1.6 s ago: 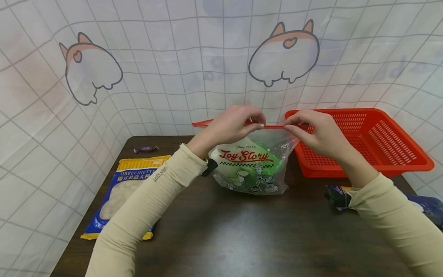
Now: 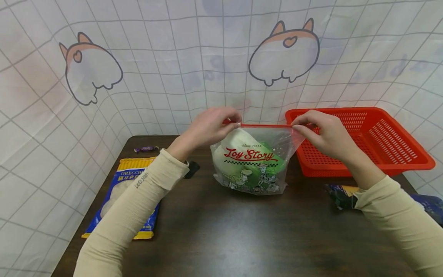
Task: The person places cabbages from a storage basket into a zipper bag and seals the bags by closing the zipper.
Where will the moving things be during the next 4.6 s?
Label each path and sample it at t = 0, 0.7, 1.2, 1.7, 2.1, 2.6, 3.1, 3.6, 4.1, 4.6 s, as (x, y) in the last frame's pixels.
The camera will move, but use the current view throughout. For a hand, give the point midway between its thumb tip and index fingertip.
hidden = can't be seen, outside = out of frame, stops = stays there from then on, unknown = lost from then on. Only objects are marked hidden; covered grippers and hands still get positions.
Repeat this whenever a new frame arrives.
left hand: (239, 126) (235, 126) (228, 125) (221, 124) (217, 125) (212, 125) (209, 123) (205, 119) (206, 129) unknown
right hand: (290, 129) (292, 129) (295, 129) (297, 130) (298, 130) (300, 131) (301, 128) (305, 123) (298, 129) unknown

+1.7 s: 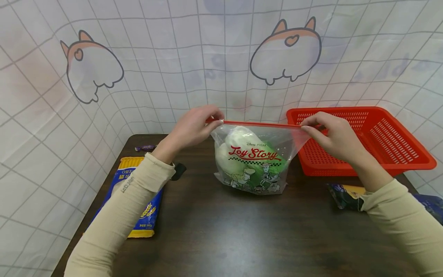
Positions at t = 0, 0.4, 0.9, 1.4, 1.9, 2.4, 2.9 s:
left hand: (222, 123) (218, 124) (213, 124) (210, 122) (206, 118) (207, 128) unknown
right hand: (298, 129) (299, 130) (301, 130) (302, 128) (306, 122) (299, 128) unknown

